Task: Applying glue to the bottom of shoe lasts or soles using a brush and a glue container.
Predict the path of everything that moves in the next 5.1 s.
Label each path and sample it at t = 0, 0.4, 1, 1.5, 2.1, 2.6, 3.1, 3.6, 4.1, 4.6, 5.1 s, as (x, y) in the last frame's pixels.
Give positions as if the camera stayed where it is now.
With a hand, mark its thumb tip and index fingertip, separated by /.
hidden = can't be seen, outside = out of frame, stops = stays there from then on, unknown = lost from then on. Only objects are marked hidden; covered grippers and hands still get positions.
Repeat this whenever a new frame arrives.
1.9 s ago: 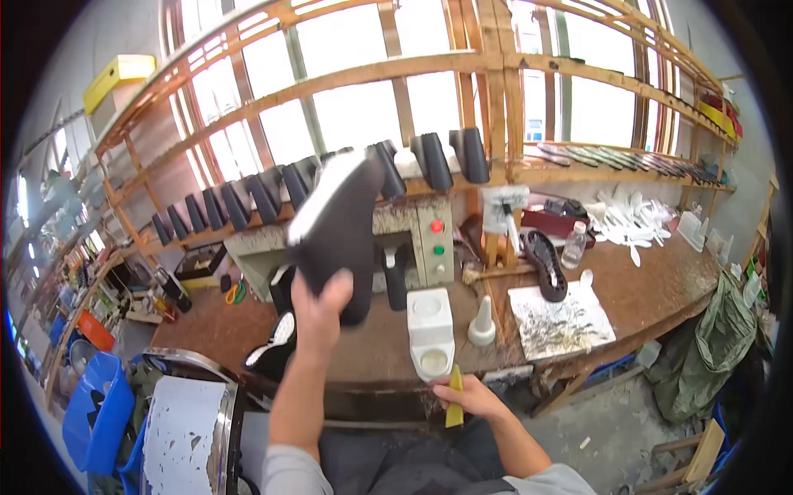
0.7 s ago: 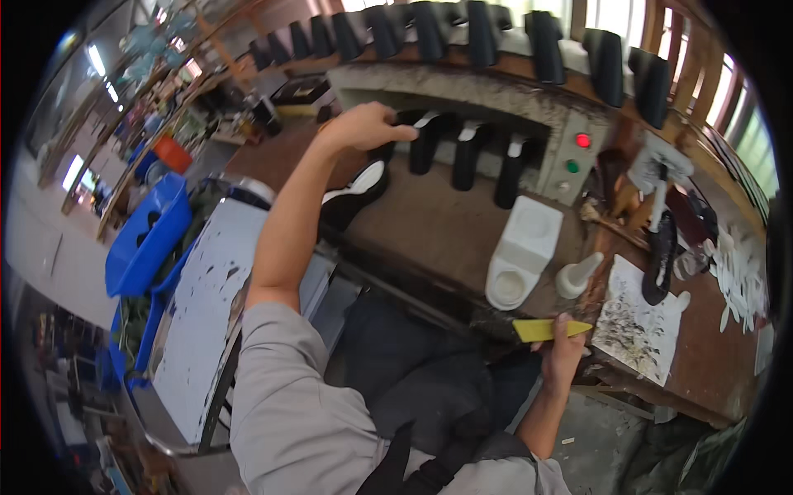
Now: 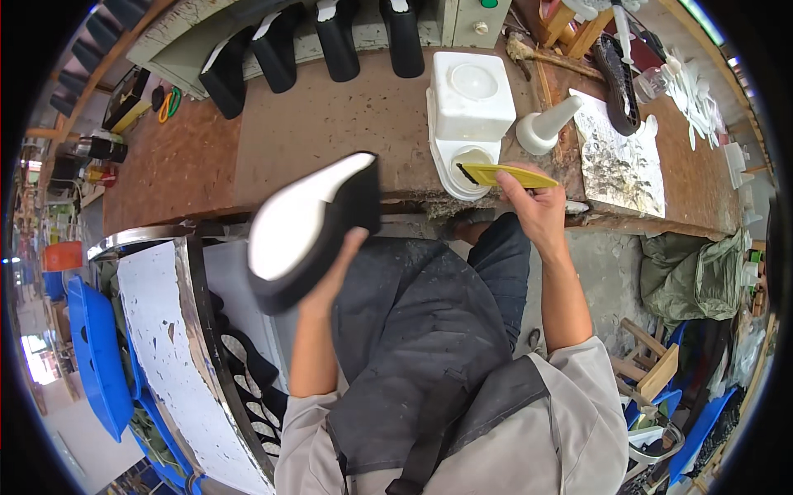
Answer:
yellow glue brush: (506, 176) (495, 181) (509, 220) (529, 281) (505, 365) (504, 394) (499, 425) (502, 430) (502, 460) (513, 371) (534, 181)
black wedge sole with white bottom: (315, 230) (373, 263) (422, 292) (426, 313) (416, 311) (422, 326) (424, 333) (439, 351) (417, 329) (398, 316) (317, 257)
left hand: (354, 230)/(318, 200) (397, 256)/(380, 231) (422, 285)/(374, 282) (404, 297)/(382, 275) (387, 303)/(357, 315) (399, 304)/(366, 301) (411, 303)/(384, 272) (445, 336)/(437, 281) (433, 341)/(437, 278) (414, 339)/(402, 273) (305, 290)/(329, 219)
right hand: (504, 177)/(500, 172) (490, 181)/(489, 176) (523, 210)/(514, 195) (520, 284)/(526, 262) (498, 372)/(500, 354) (497, 399)/(501, 387) (490, 426)/(493, 416) (500, 435)/(498, 425) (517, 456)/(505, 443) (540, 436)/(525, 420) (537, 185)/(531, 177)

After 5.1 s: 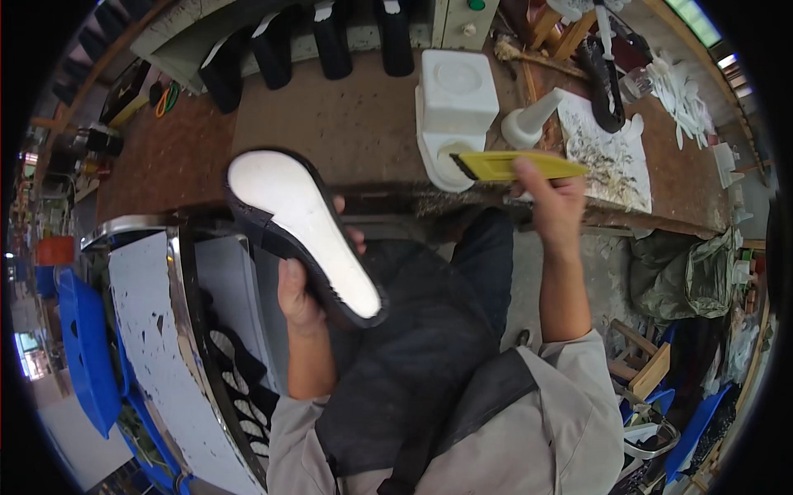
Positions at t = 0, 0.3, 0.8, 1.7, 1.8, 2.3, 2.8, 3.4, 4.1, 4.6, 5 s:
yellow glue brush: (517, 166) (487, 169) (448, 197) (513, 362) (520, 388) (569, 382) (526, 303) (467, 268) (431, 249) (451, 235) (538, 184)
black wedge sole with white bottom: (305, 235) (340, 233) (355, 218) (313, 236) (315, 237) (348, 246) (368, 256) (354, 266) (355, 192) (263, 109) hidden
left hand: (292, 266)/(318, 201) (326, 248)/(345, 212) (390, 271)/(364, 219) (294, 286)/(294, 193) (287, 273)/(291, 201) (308, 268)/(325, 198) (364, 326)/(361, 240) (362, 352)/(364, 270) (316, 175)/(367, 159) (311, 193)/(273, 140) unknown
right hand: (520, 169)/(514, 162) (480, 170)/(479, 164) (461, 184)/(452, 181) (508, 394)/(512, 386) (533, 383)/(529, 375) (569, 398)/(557, 366) (531, 325)/(515, 276) (469, 292)/(467, 251) (406, 232)/(404, 242) (420, 232)/(407, 224) (521, 165)/(501, 155)

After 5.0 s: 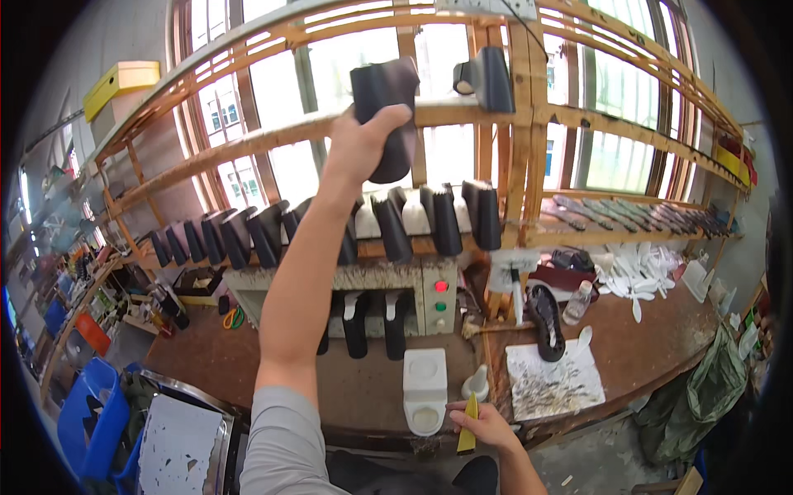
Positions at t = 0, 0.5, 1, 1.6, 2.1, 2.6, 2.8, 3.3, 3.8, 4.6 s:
yellow glue brush: (468, 424) (510, 388) (422, 374) (370, 446) (363, 466) (397, 454) (432, 436) (452, 373) (443, 420) (448, 418)
black wedge sole with white bottom: (385, 118) (424, 94) hidden hidden hidden hidden hidden hidden hidden hidden
black wedge sole with white bottom: hidden hidden hidden outside outside (304, 465) (315, 393) (322, 383) (360, 459) (378, 468)
black wedge sole with white bottom: hidden hidden hidden hidden hidden (267, 447) (282, 370) (277, 382) stops
left hand: (398, 111)/(393, 118) (445, 83)/(413, 98) (333, 441)/(323, 437) outside outside outside/(268, 479) (295, 421)/(275, 399) (325, 397)/(308, 378) (377, 452)/(354, 438) (383, 469)/(354, 452)
right hand: (453, 417)/(447, 412) (494, 372)/(487, 370) (426, 363)/(421, 365) (370, 438)/(366, 435) (362, 462)/(359, 457) (395, 453)/(391, 446) (429, 435)/(426, 427) (456, 375)/(457, 371) (438, 421)/(439, 416) (444, 417)/(444, 415)

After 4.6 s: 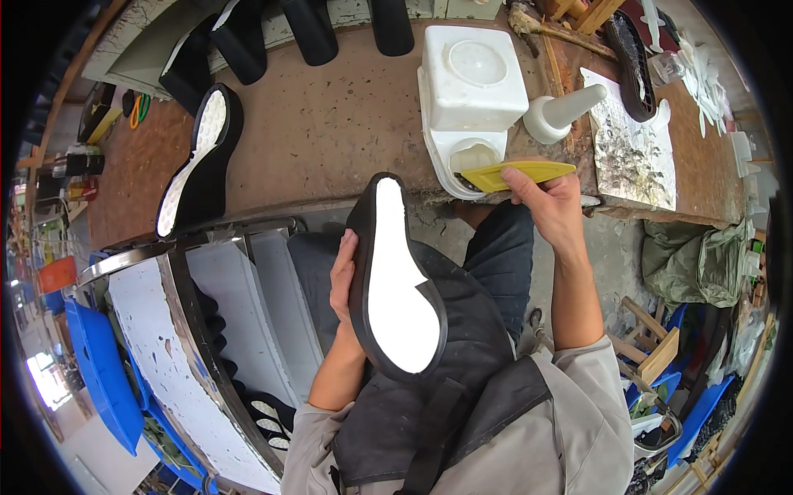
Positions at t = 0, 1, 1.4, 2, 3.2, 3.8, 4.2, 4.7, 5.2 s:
yellow glue brush: (514, 174) (535, 406) (507, 449) (492, 466) (502, 477) (502, 469) (531, 408) (514, 175) (517, 177)
black wedge sole with white bottom: (394, 275) (411, 342) (404, 374) (410, 360) (444, 380) (412, 368) (401, 336) (344, 271) (369, 255)
left hand: (398, 268)/(347, 257) (400, 345)/(356, 326) (377, 393)/(361, 403) (397, 337)/(347, 375) (451, 381)/(449, 329) (426, 369)/(437, 316) (423, 355)/(410, 292) (318, 295)/(364, 234) (366, 289)/(379, 245)
right hand: (508, 171)/(504, 166) (528, 417)/(536, 376) (493, 447)/(502, 444) (478, 465)/(487, 463) (502, 486)/(496, 474) outside/(498, 490) (528, 437)/(521, 425) (506, 177)/(505, 166) (508, 177)/(506, 175)

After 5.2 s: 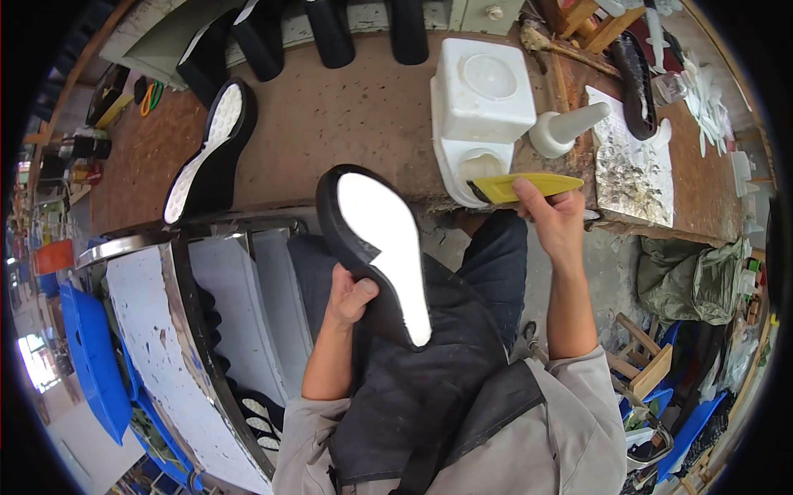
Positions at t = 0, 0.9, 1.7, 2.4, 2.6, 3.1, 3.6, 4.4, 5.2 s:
yellow glue brush: (525, 187) (529, 396) (528, 446) (585, 472) (560, 429) (599, 444) (509, 270) (520, 226) (714, 158)
black wedge sole with white bottom: (377, 254) (423, 310) (373, 312) (371, 299) (358, 287) (398, 307) (360, 225) hidden hidden
black wedge sole with white bottom: (211, 155) (211, 155) (211, 155) (211, 155) (211, 155) (211, 155) (211, 155) (211, 155) (221, 141)
left hand: (372, 286)/(387, 245) (418, 393)/(428, 327) (415, 392)/(381, 317) (324, 353)/(325, 237) (300, 337)/(315, 234) (366, 337)/(399, 264) (331, 233)/(383, 185) unknown
right hand: (517, 186)/(514, 185) (515, 427)/(520, 376) (531, 447)/(536, 429) (585, 465)/(573, 462) (577, 447)/(561, 424) (555, 474)/(555, 441) (500, 263)/(485, 261) (495, 217)/(475, 198) (715, 110)/(676, 97)

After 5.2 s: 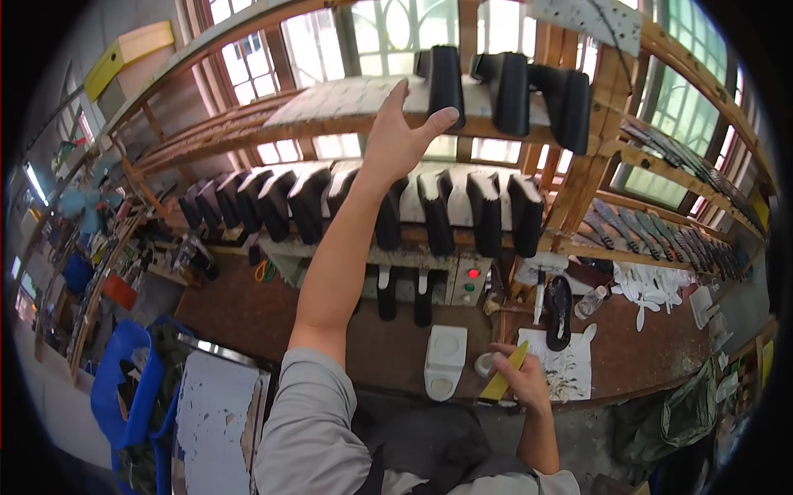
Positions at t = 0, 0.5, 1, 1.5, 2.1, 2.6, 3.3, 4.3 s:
yellow glue brush: (504, 372) (461, 379) (468, 392) (459, 386) (459, 394) (440, 408) (419, 453) (413, 474)
black wedge sole with white bottom: (329, 344) (328, 329) (356, 375) (396, 424) (400, 434) (406, 450) (408, 444) (420, 441)
left hand: (453, 122)/(406, 101) (332, 344)/(315, 330) (377, 400)/(362, 381) (398, 415)/(389, 400) (404, 424)/(384, 409) (402, 441)/(382, 433) (391, 443)/(374, 428) (395, 438)/(388, 425)
right hand: (498, 359)/(494, 354) (466, 369)/(460, 370) (466, 392)/(465, 389) (454, 387)/(456, 383) (459, 391)/(458, 390) (437, 408)/(438, 402) (414, 457)/(419, 448) (409, 480)/(412, 469)

